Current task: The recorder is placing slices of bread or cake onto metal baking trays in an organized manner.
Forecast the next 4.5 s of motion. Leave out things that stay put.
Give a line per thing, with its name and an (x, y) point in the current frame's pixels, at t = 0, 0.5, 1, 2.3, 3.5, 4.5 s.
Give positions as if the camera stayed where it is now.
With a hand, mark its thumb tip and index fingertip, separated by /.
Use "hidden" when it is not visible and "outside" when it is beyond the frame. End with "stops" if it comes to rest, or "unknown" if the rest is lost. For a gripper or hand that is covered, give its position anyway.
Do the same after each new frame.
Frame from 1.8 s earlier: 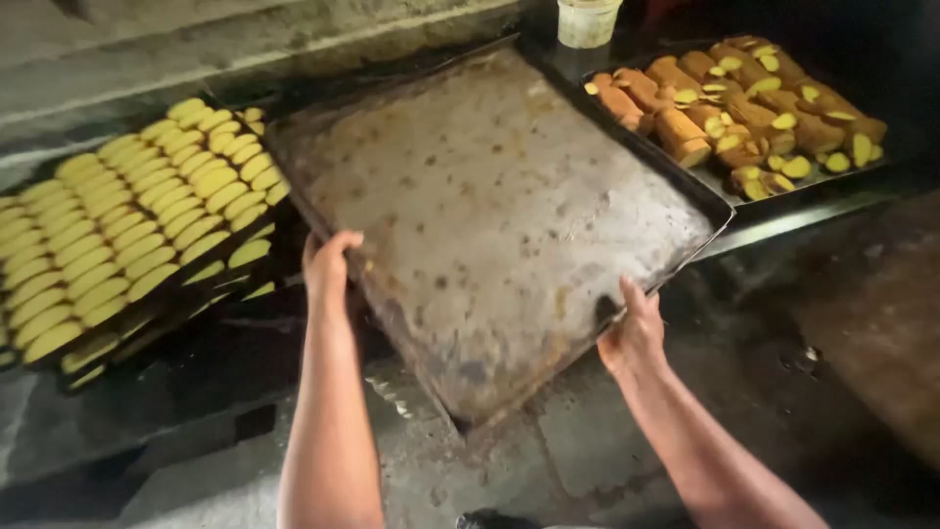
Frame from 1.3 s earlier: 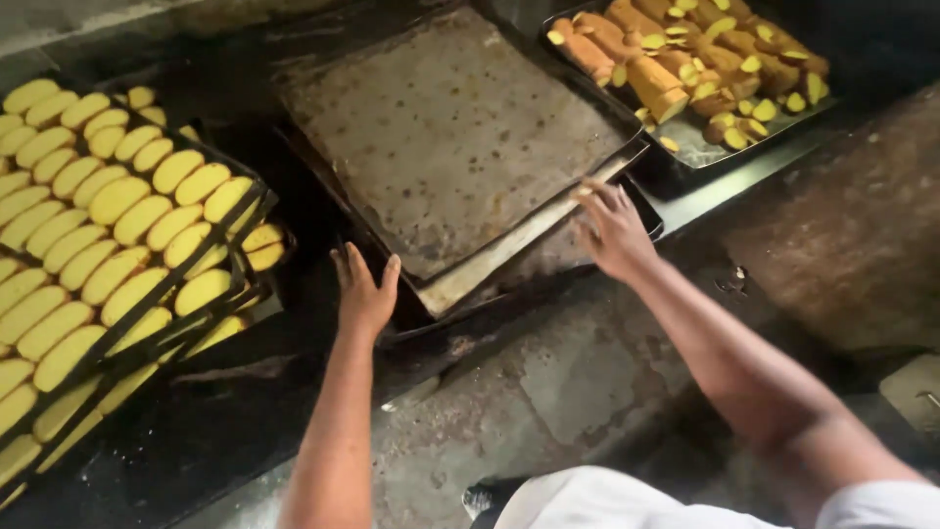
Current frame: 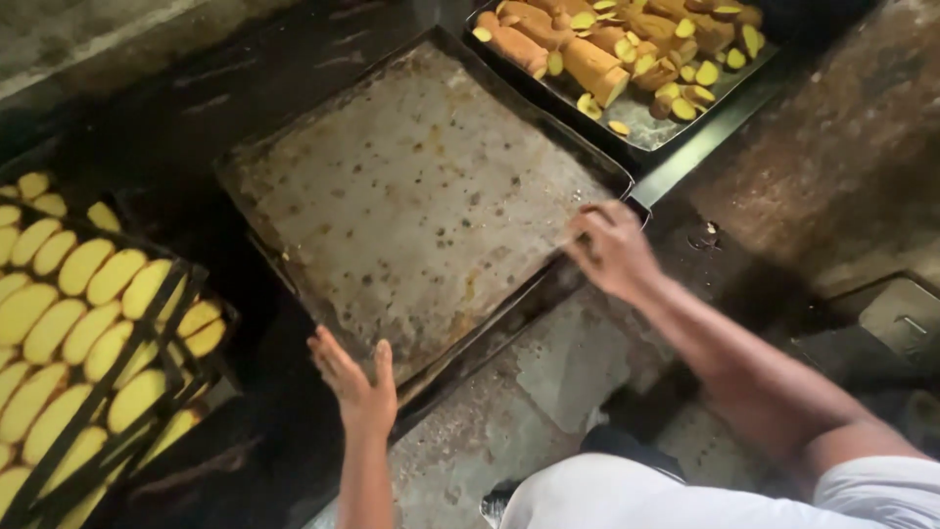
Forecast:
metal baking tray: (426, 206) (435, 221) (482, 206) stops
stack of yellow bread slices: (595, 71) (595, 71) (632, 62) (559, 165) (549, 254) (559, 223)
left hand: (386, 345)/(317, 331) (407, 398)/(348, 384) (500, 360)/(451, 347) (377, 453)/(332, 450) (389, 442)/(351, 448) (386, 444)/(353, 447)
right hand: (566, 244)/(571, 226) (662, 114)/(644, 75) (652, 98)/(604, 70) (567, 164)/(529, 123) (440, 364)/(405, 336) (575, 217)/(538, 185)

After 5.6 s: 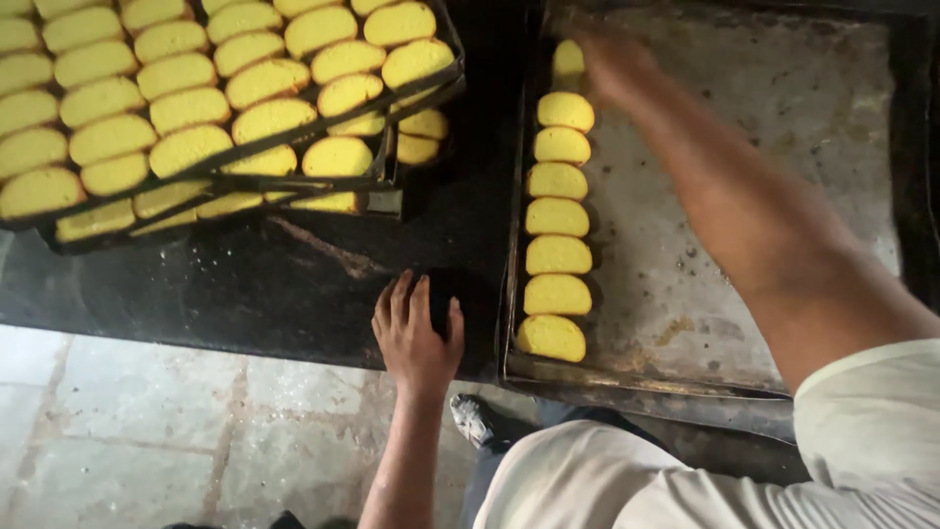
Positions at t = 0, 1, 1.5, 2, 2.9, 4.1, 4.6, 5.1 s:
small stack of yellow bread slices: hidden hidden hidden (930, 97) outside hidden (699, 326) (663, 335)
left hand: (450, 301)/(423, 276) (464, 301)/(440, 283) (474, 303)/(451, 278) (475, 287)/(448, 269) (482, 304)/(453, 278) (530, 265)/(496, 241) (532, 307)/(499, 284) (503, 310)/(478, 289)
right hand: (579, 79)/(575, 15) outside unknown

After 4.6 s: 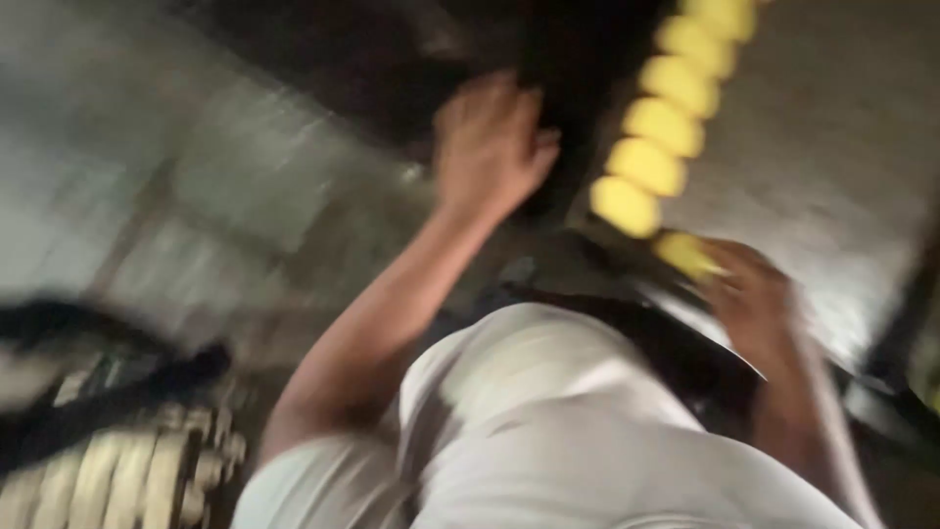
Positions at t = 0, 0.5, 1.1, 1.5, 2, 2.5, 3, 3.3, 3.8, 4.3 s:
small stack of yellow bread slices: (686, 256) (666, 235) (693, 223) stops
stack of yellow bread slices: hidden hidden hidden hidden outside (733, 161) (747, 133) (751, 115) (769, 57) hidden
left hand: (556, 138)/(538, 92) (523, 127)/(511, 86) (464, 94)/(456, 43) (482, 70)/(460, 7) (505, 66)/(483, 16) (529, 87)/(506, 41) (543, 100)/(521, 54) (546, 101)/(526, 56) (542, 104)/(521, 59) (537, 95)/(521, 56)
right hand: (713, 276)/(710, 244) (675, 266)/(668, 246) outside outside outside (752, 177)/(762, 128) (717, 170)/(742, 120) (738, 140)/(758, 89) (769, 67)/(783, 27) outside

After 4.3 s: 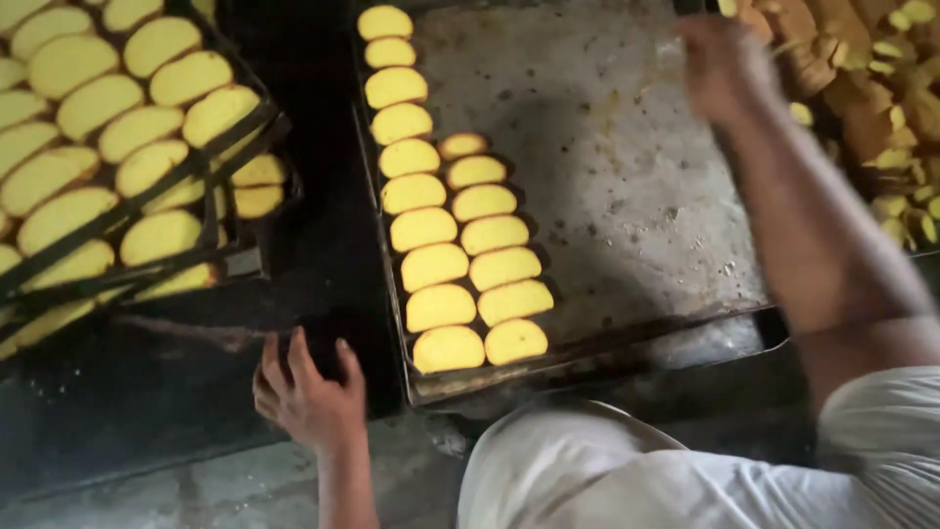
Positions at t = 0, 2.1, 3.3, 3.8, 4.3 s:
stack of yellow bread slices: hidden (484, 54) (650, 310) (599, 316) (606, 318)
left hand: (333, 344)/(297, 335) (340, 345)/(304, 331) (362, 327)/(327, 315) (356, 327)/(325, 317) (323, 344)/(300, 342)
right hand: (685, 66)/(666, 36) (481, 87)/(486, 43) (665, 340)/(642, 285) (639, 315)/(612, 295) (854, 84)/(841, 49)

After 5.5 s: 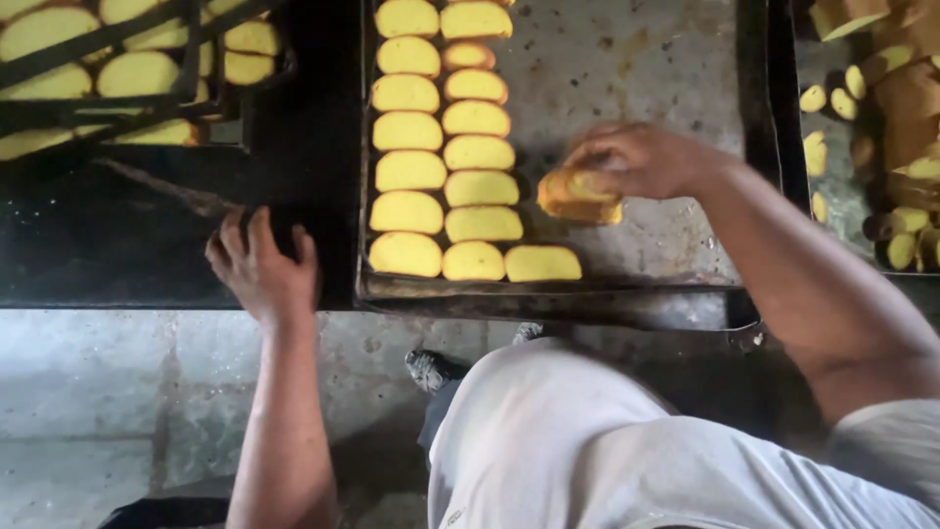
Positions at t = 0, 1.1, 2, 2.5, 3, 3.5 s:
stack of yellow bread slices: (580, 195) (558, 143) hidden hidden hidden hidden
small stack of yellow bread slices: hidden hidden hidden (854, 5) (610, 86) (562, 34)
left hand: (294, 231)/(264, 214) (303, 252)/(273, 236) (295, 255)/(268, 247) (302, 253)/(274, 246) (296, 258)/(268, 236) (292, 257)/(263, 238)
right hand: (584, 187)/(571, 161) (568, 167)/(552, 117) (806, 4)/outside (760, 14)/outside (592, 92)/(574, 67) (565, 67)/(561, 9)

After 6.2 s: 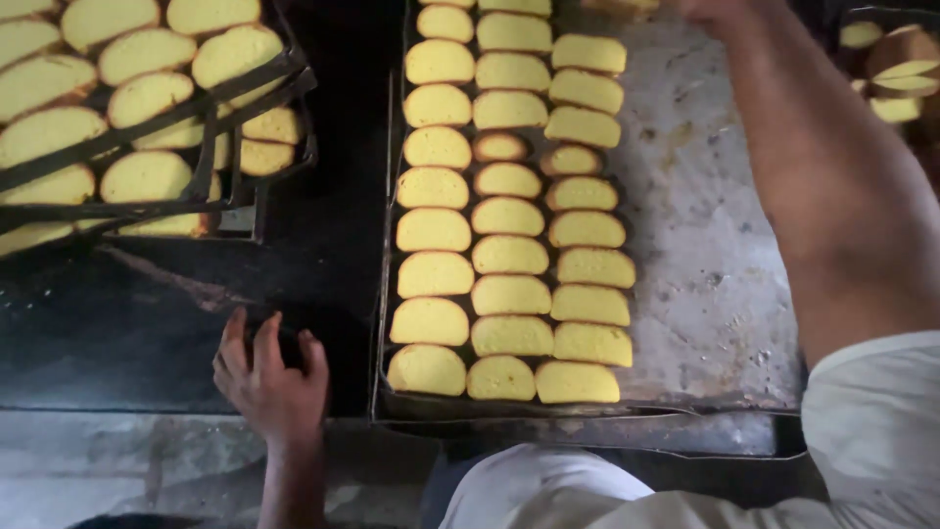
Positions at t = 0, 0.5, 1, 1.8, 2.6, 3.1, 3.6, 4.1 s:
stack of yellow bread slices: hidden hidden outside outside outside (716, 349) (668, 329) (660, 329)
left hand: (301, 334)/(276, 318) (307, 336)/(282, 321) (307, 334)/(283, 318) (304, 331)/(281, 315) (303, 323)/(282, 307) (314, 312)/(295, 301) (316, 306)/(300, 292) (315, 306)/(300, 289)

